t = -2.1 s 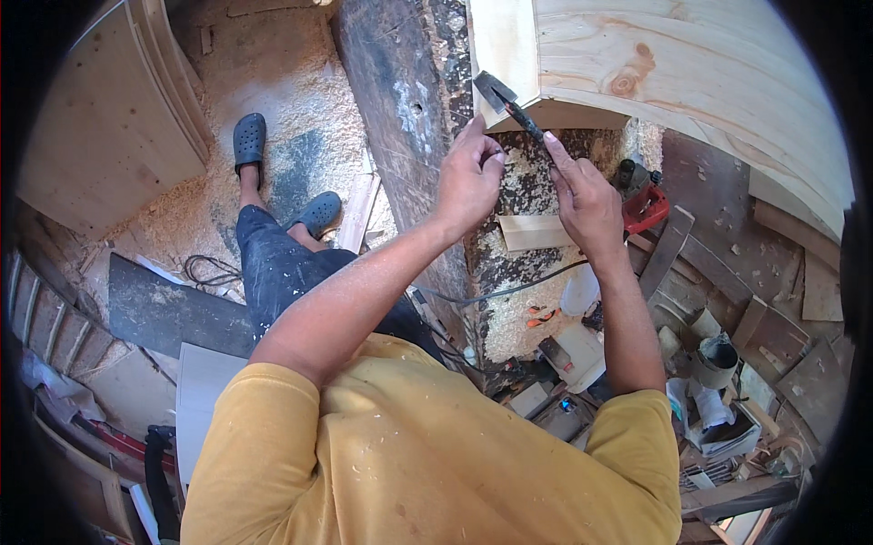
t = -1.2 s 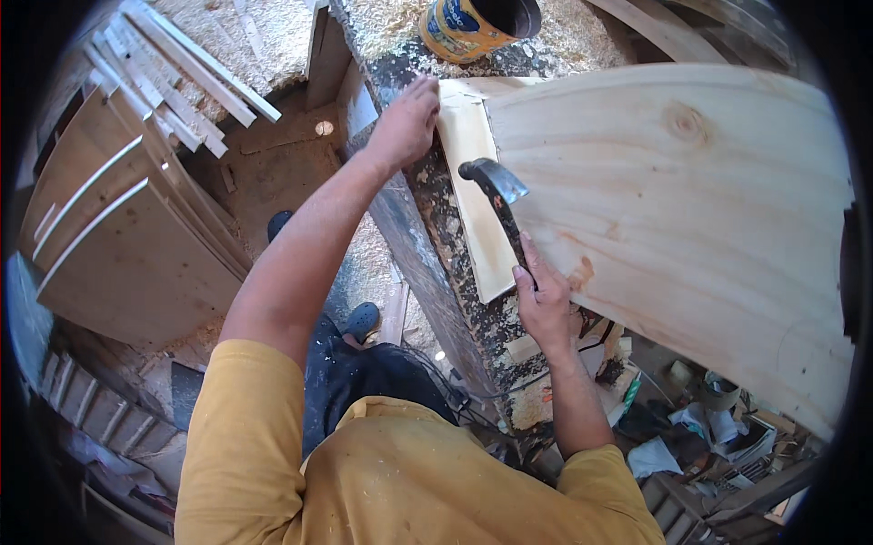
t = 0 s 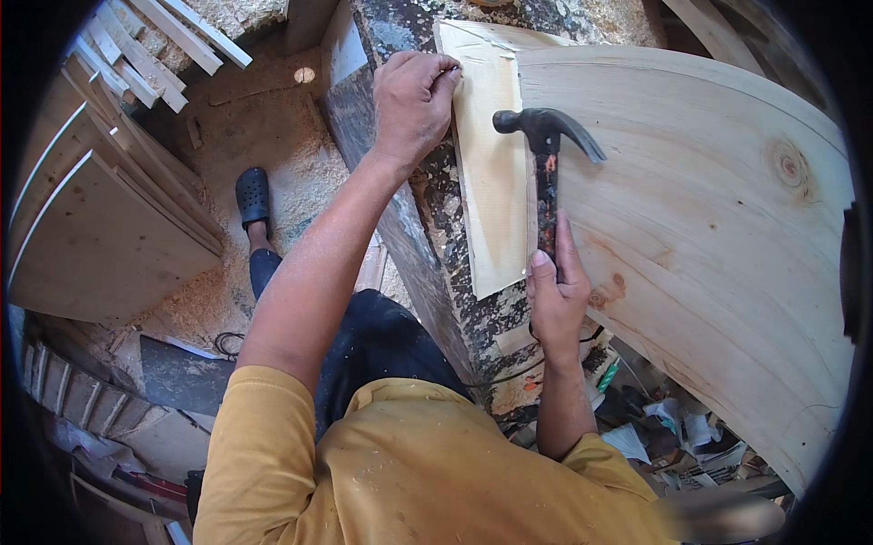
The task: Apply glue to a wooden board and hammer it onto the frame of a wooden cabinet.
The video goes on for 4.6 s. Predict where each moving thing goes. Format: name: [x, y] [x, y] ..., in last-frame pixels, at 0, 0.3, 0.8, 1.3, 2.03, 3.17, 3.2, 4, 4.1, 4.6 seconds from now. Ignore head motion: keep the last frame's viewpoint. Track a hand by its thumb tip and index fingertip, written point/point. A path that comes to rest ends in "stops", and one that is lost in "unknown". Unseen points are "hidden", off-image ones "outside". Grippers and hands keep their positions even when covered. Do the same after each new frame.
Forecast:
claw hammer: [546, 177] [566, 163] [550, 129] [601, 155] [763, 169] [500, 60] [504, 58] [513, 76] [488, 61] [616, 36]
small metal nail: [458, 71] [463, 68] [471, 74] [469, 64] [495, 61] [485, 55] [486, 55] [492, 57] [492, 56] [489, 69]
left hand: [457, 73]/[457, 66] [459, 69]/[459, 64] [468, 77]/[465, 70] [478, 74]/[476, 71] [494, 63]/[493, 58] [491, 57]/[489, 54] [491, 57]/[489, 53] [493, 60]/[494, 56] [494, 61]/[494, 58] [525, 162]/[497, 121]
right hand: [536, 255]/[555, 217] [545, 245]/[566, 210] [537, 216]/[565, 172] [559, 238]/[592, 199] [727, 314]/[772, 247] [603, 144]/[548, 85] [606, 142]/[553, 86] [608, 146]/[553, 94] [604, 150]/[551, 98] [677, 182]/[673, 100]

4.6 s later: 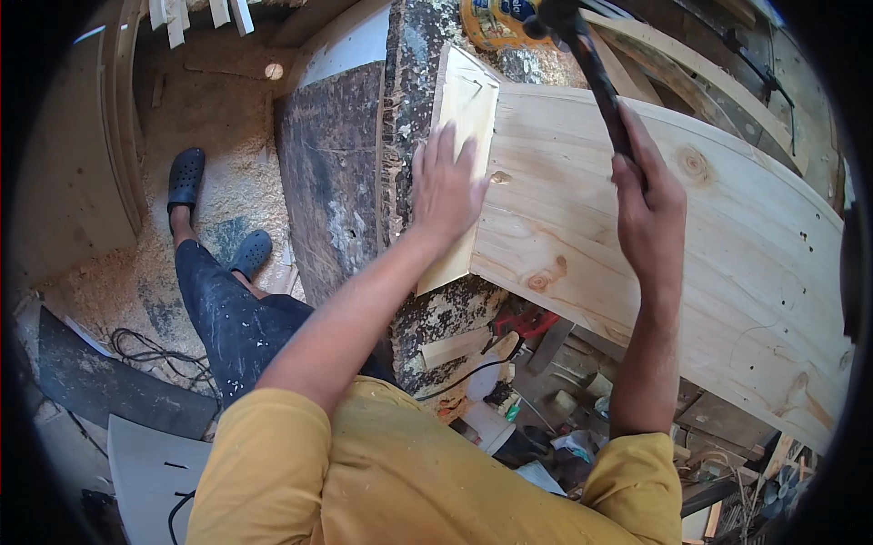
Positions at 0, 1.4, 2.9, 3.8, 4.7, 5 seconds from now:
claw hammer: [595, 75] [446, 306] [574, 182] [512, 88] [537, 57] [525, 85]
left hand: [481, 172]/[467, 134] [470, 189]/[446, 142] [485, 178]/[466, 131] [493, 173]/[475, 128] unknown
right hand: [618, 165]/[622, 113] [470, 347]/[473, 320] [600, 269]/[603, 213] [570, 141]/[539, 98] [573, 142]/[547, 93] [552, 175]/[538, 117]

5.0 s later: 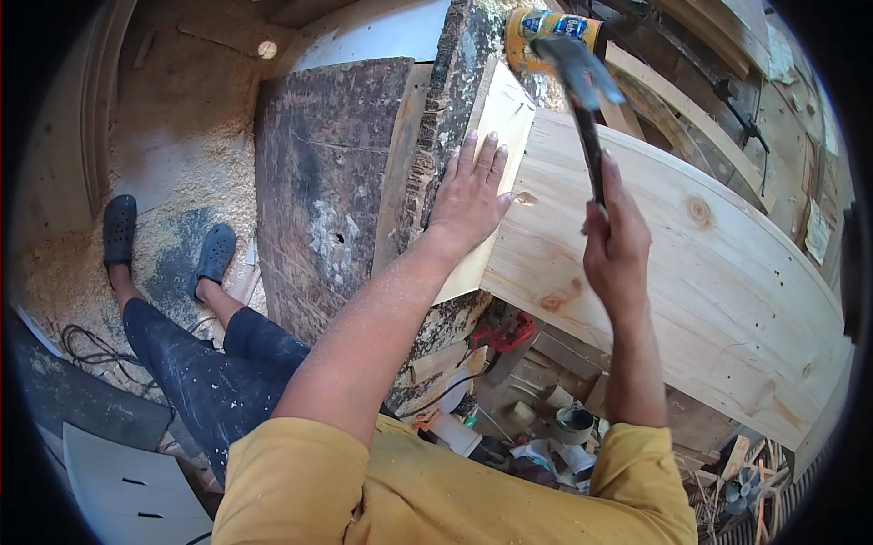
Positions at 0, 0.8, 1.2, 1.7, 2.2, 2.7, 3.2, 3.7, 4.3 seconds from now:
claw hammer: [585, 123] [554, 139] [581, 156] [580, 149] [540, 150] [539, 156] [446, 333] [389, 327] [334, 353]
left hand: [513, 194]/[503, 147] [518, 199]/[507, 151] [516, 197]/[507, 149] [516, 195]/[506, 149] [515, 195]/[504, 146] [509, 195]/[501, 147] [495, 81]/[494, 69] [559, 64]/[559, 65] unknown
right hand: [590, 209]/[596, 157] [542, 218]/[555, 183] [542, 217]/[563, 182] [551, 217]/[577, 186] [535, 210]/[557, 178] [532, 218]/[546, 189] [450, 376]/[457, 346] [400, 398]/[405, 359] [344, 423]/[349, 383]

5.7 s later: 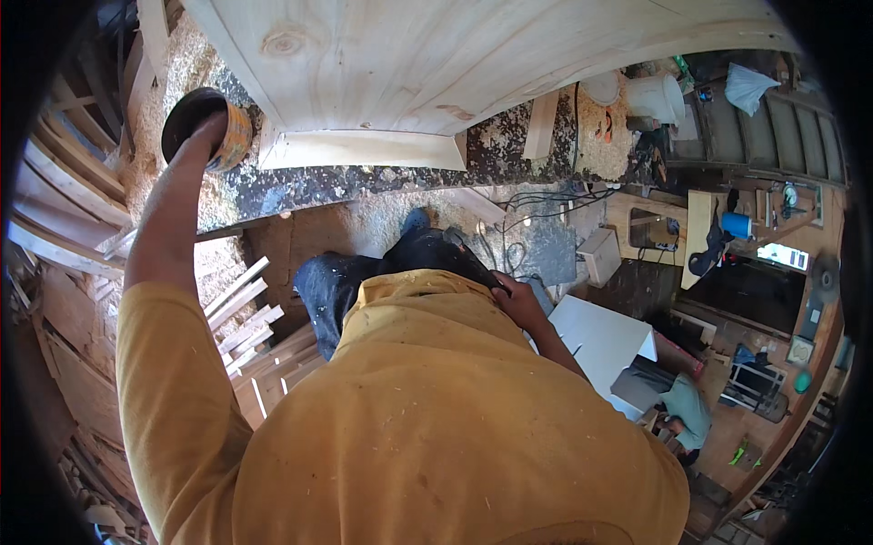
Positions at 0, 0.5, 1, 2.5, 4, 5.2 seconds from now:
claw hammer: [480, 270] [476, 260] [567, 118] [600, 56] [506, 219] [479, 160]
curved wooden cabinet frame with trim boards: [423, 48] [423, 48] outside outside [438, 17] [438, 17]
left hand: [229, 115]/[235, 118] [219, 121]/[218, 119] [159, 81]/[168, 70] [206, 114]/[203, 113] [508, 119]/[506, 115] [499, 115]/[496, 117]
right hand: [495, 292]/[492, 272] [490, 288]/[490, 271] [514, 152]/[527, 134] [578, 58]/[579, 52] [480, 230]/[482, 231] [465, 170]/[448, 170]

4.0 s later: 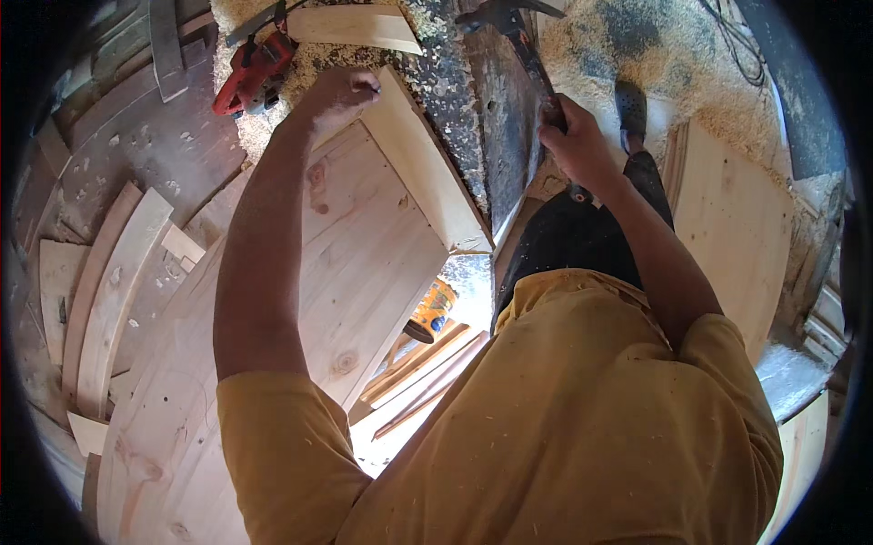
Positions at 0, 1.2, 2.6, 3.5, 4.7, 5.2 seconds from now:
claw hammer: [533, 68] [439, 130] [451, 128] [457, 128] [451, 128] [493, 127]
right hand: [541, 130]/[544, 124] [448, 164]/[456, 168] [452, 167]/[461, 174] [450, 167]/[459, 178] [446, 172]/[452, 178] [455, 172]/[454, 173]

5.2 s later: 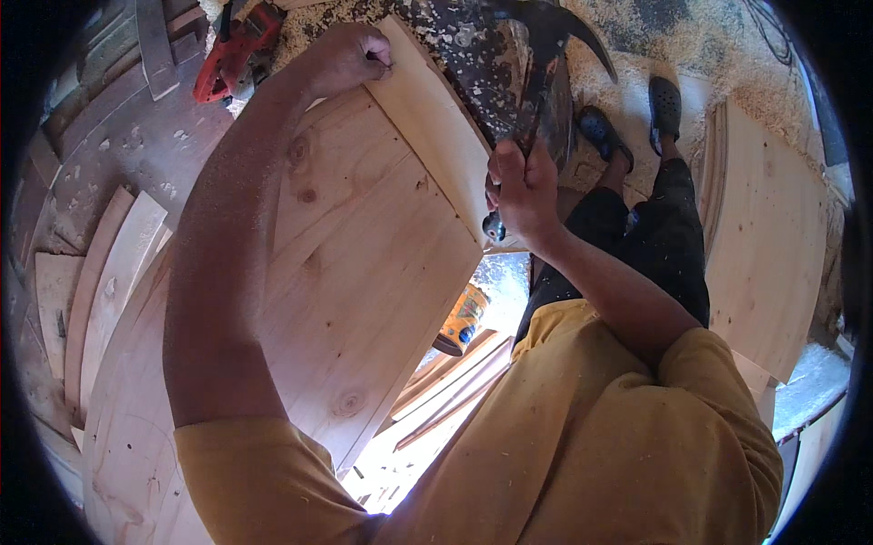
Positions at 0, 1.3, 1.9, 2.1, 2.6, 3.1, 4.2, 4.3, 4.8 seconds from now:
claw hammer: [536, 84] [456, 98] [501, 86] [551, 83] [459, 97] [595, 101] [443, 94] [553, 75] [453, 93]
left hand: [385, 74]/[385, 64] [389, 51]/[386, 24] [388, 50]/[376, 32] [388, 48]/[378, 29] [389, 51]/[382, 19] [383, 50]/[376, 27] [387, 50]/[393, 16] [383, 50]/[381, 20] [382, 53]/[377, 22]
right hand: [490, 144]/[488, 146] [476, 154]/[476, 154] [471, 164]/[473, 165] [485, 158]/[484, 162] [471, 159]/[480, 163] [485, 151]/[490, 157] [461, 165]/[474, 163] [470, 160]/[478, 159] [460, 157]/[473, 157]

